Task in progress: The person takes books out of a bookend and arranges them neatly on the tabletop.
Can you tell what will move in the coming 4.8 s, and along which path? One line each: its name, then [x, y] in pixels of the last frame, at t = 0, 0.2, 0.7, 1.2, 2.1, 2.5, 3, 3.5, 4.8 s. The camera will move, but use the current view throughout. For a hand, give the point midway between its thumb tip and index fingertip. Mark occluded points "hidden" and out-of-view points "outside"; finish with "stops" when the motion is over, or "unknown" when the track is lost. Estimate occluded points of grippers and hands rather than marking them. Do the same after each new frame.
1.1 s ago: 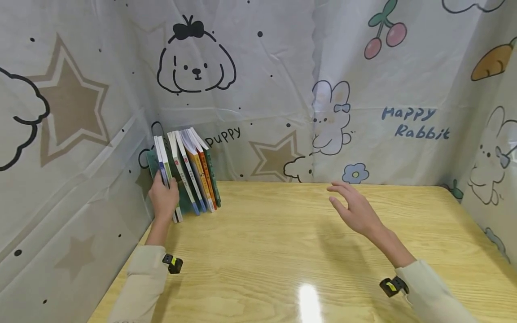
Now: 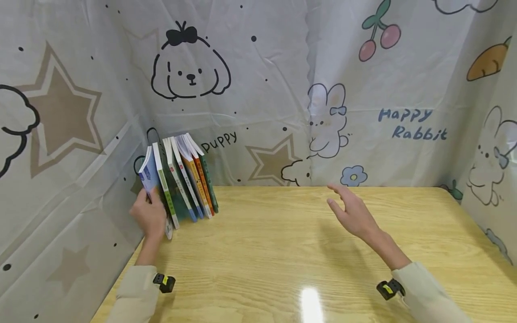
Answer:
light blue picture book: [154, 188] [151, 188] [147, 189] [138, 185] [170, 183] [208, 184] [253, 192] [268, 200] [277, 210]
left hand: [152, 187] [147, 190] [138, 189] [120, 185] [138, 174] [175, 172] [216, 176] [231, 180] [225, 184]
right hand: [320, 190] [320, 189] [321, 189] [322, 189] [315, 196] [306, 193] [290, 193] [290, 201] [295, 206]

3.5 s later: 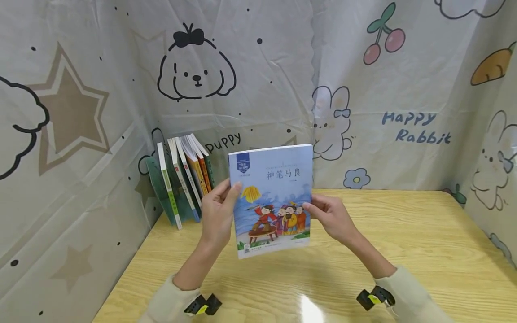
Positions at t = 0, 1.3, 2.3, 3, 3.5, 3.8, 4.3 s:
light blue picture book: [272, 200] [278, 211] [279, 218] stops
green and white JINGDIAN book: [169, 185] [169, 185] [169, 185] [169, 185] [169, 185] [159, 179] [161, 178]
left hand: [236, 180] [229, 185] [224, 188] [203, 185] [169, 183] [165, 183] [168, 188]
right hand: [294, 202] [299, 208] [296, 213] [296, 217] [298, 219] stops

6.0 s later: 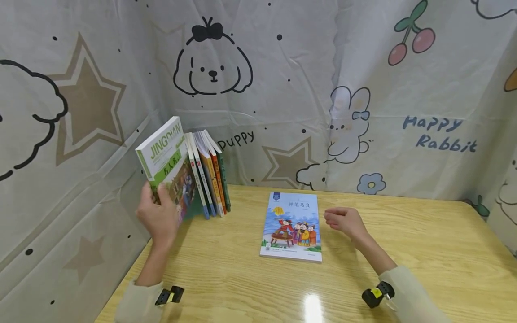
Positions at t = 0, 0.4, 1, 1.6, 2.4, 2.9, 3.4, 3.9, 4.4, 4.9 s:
green and white JINGDIAN book: [170, 173] [171, 170] [204, 176] [259, 195] [273, 198] [289, 200] [307, 202] [325, 210] [336, 220] [343, 227]
left hand: [160, 181] [156, 180] [178, 178] [225, 192] [238, 191] [239, 187] [228, 187] [223, 187] stops
right hand: [318, 210] [315, 207] [306, 206] [290, 199] [298, 212] [309, 206] [324, 209] [341, 214] [351, 222] [356, 229]

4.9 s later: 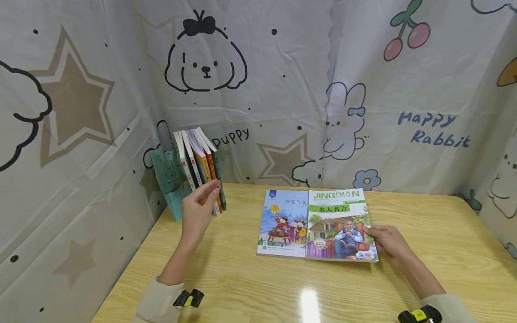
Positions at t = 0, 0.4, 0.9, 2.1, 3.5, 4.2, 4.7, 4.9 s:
pale green book with tree and blue band: [187, 171] [187, 171] [187, 171] [187, 171] [185, 171] [177, 170] [178, 167] [178, 165]
left hand: [215, 184] [213, 185] [210, 186] [185, 174] [190, 189] [180, 184] [173, 181] [171, 180]
right hand: [352, 225] [355, 224] [361, 226] [364, 227] [368, 229] [371, 224] [368, 217] [367, 216]

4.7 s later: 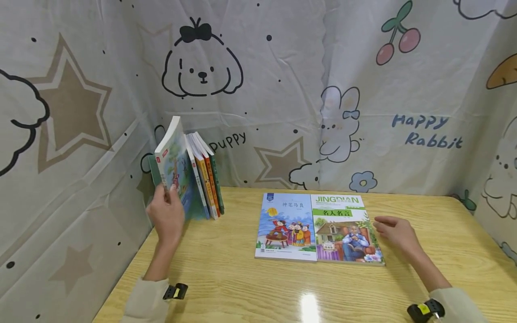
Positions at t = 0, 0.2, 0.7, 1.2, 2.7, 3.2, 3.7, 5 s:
pale green book with tree and blue band: [175, 170] [175, 169] [177, 167] [201, 173] [282, 207] [288, 209] [293, 211] [340, 212]
left hand: [171, 184] [168, 184] [159, 180] [179, 187] [252, 213] [257, 210] [261, 212] [230, 201]
right hand: [365, 219] [364, 217] [359, 216] [353, 212] [308, 213] [308, 216] [314, 214] [356, 215]

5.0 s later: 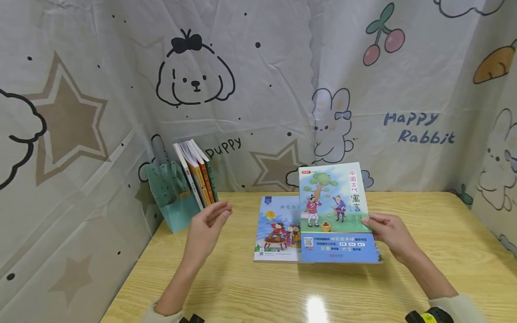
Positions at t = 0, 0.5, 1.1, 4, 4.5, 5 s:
pale green book with tree and blue band: [335, 212] [355, 217] [369, 222] hidden hidden [405, 229]
left hand: [225, 205] [222, 204] [219, 206] [191, 187] [190, 186] [185, 193]
right hand: [352, 214] [372, 218] [385, 223] unknown

